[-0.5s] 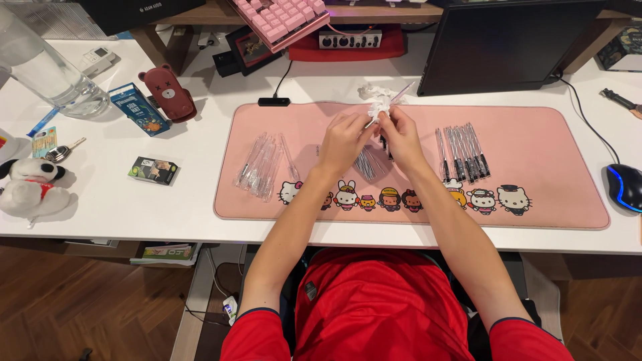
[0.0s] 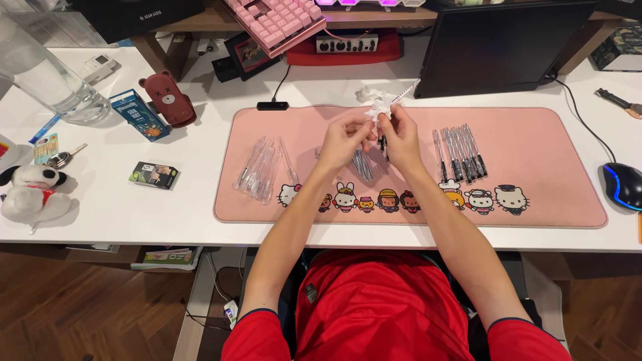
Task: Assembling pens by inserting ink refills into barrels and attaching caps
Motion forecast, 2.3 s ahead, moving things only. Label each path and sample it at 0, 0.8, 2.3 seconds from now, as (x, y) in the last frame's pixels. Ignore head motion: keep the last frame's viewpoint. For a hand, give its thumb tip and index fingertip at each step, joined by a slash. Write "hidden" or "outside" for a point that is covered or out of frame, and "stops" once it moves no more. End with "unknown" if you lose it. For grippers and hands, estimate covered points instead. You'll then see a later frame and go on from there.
crumpled white tissue: (380, 108) (401, 98) (416, 96)
right hand: (381, 113)/(379, 117) (405, 98)/(398, 99) (419, 96)/(412, 95)

